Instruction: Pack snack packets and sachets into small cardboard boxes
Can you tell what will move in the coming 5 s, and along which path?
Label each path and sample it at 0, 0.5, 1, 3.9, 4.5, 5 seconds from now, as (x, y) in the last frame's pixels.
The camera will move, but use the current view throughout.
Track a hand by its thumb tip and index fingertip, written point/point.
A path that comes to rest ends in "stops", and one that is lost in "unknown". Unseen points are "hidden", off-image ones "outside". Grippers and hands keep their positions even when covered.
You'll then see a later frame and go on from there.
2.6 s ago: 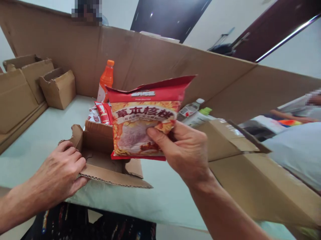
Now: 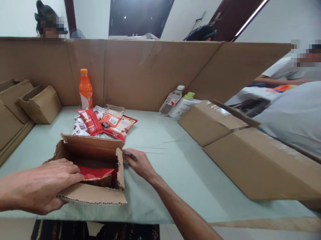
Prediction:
small cardboard box: hidden hidden hidden (98, 183) (97, 179) (95, 172)
white Super Meal sachet: (125, 155) (100, 152) (85, 160) (89, 168) (86, 171) (86, 171)
white Super Meal sachet: hidden hidden hidden (104, 129) (86, 160) (87, 159)
right hand: (126, 154)/(122, 156) (116, 160)/(104, 161) (98, 164)/(95, 165) (98, 136)/(93, 135) (88, 158)/(89, 159) (103, 161)/(101, 163)

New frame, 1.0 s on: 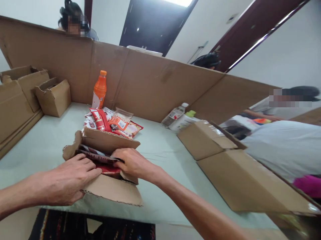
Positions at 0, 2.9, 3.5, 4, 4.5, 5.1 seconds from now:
small cardboard box: hidden (113, 179) (111, 175) (110, 168) (113, 165) (112, 164)
white Super Meal sachet: (99, 155) (106, 163) (103, 165) (103, 165) (103, 165) hidden
white Super Meal sachet: hidden (149, 127) (99, 156) (100, 155) (105, 157) hidden
right hand: (114, 160)/(109, 161) (139, 133)/(135, 132) (103, 154)/(101, 155) (118, 159)/(114, 160) (118, 160)/(110, 157) (146, 169)/(135, 162)

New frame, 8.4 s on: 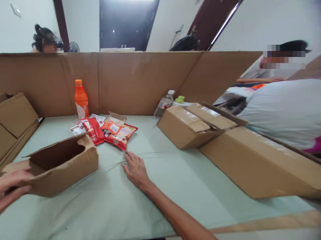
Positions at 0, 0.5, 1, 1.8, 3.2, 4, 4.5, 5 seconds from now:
small cardboard box: hidden (89, 177) (85, 183) (78, 194) hidden (103, 186) (103, 184) (104, 182)
red walnut snack packet: (122, 135) (122, 135) (144, 151) (74, 179) hidden (103, 186) (102, 184) (101, 183)
right hand: (123, 164)/(122, 156) (130, 137)/(131, 136) (146, 142)/(149, 140) (100, 178)/(97, 182) (126, 176)/(119, 175) (127, 126)/(129, 123) unknown

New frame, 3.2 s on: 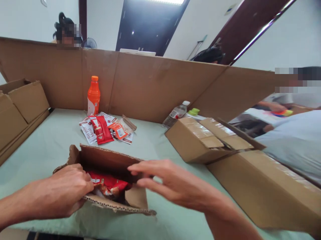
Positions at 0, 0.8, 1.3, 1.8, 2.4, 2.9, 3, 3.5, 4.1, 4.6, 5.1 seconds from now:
red walnut snack packet: hidden (108, 182) (107, 180) (106, 179) (103, 181) (109, 184) (110, 186) (104, 181) (99, 179) stops
orange and beige snack packet: (122, 128) (122, 128) (123, 128) (123, 127) (137, 158) (90, 167) (98, 165) (100, 164) (100, 161) (111, 169) (111, 169)
right hand: (134, 176)/(126, 173) (135, 128)/(137, 126) unknown

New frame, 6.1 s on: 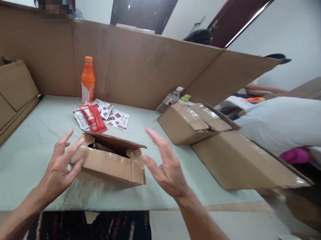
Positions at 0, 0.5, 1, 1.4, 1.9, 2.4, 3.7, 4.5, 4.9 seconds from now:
small cardboard box: (110, 160) (111, 158) (149, 160) (260, 176) (248, 156) (226, 165) stops
small cardboard box: (6, 110) (6, 110) (6, 110) (6, 110) (6, 110) (6, 110) hidden (114, 165) (113, 158)
red snack packet: (93, 118) (93, 118) (93, 118) (93, 118) (93, 118) (93, 118) (120, 141) (134, 141) (143, 155)
left hand: (79, 156)/(85, 142) (78, 161)/(88, 147) (105, 160)/(118, 146) (168, 158)/(179, 141) (130, 189)/(145, 183) (100, 220)/(117, 203) unknown
right hand: (142, 158)/(141, 138) (124, 183)/(120, 159) (148, 185)/(145, 159) (228, 192)/(240, 177) (235, 168)/(257, 161) (122, 171)/(120, 161) (124, 151)/(124, 138) (142, 152)/(139, 146) (150, 146)/(147, 149)

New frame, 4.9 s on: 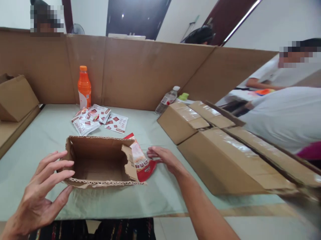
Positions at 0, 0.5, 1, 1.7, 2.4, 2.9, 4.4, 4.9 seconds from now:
small cardboard box: (100, 162) (102, 165) (101, 165) (102, 165) (100, 169) hidden (103, 167) hidden
red snack packet: (141, 159) (140, 161) (142, 160) (184, 126) (82, 177) hidden (103, 165) hidden
white Super Meal sachet: (85, 125) (85, 125) (85, 125) (85, 125) (85, 125) (85, 125) (99, 112) (92, 161)
left hand: (65, 180)/(74, 175) (61, 181)/(73, 180) (61, 182)/(71, 182) (64, 184)/(73, 186) (63, 186)/(71, 193) unknown
right hand: (149, 148)/(146, 152) (132, 154)/(133, 155) (138, 162)/(138, 158) (165, 141)/(172, 137) (100, 175)/(102, 178) (102, 120)/(102, 123) (107, 123)/(105, 119) (122, 156)/(115, 167)

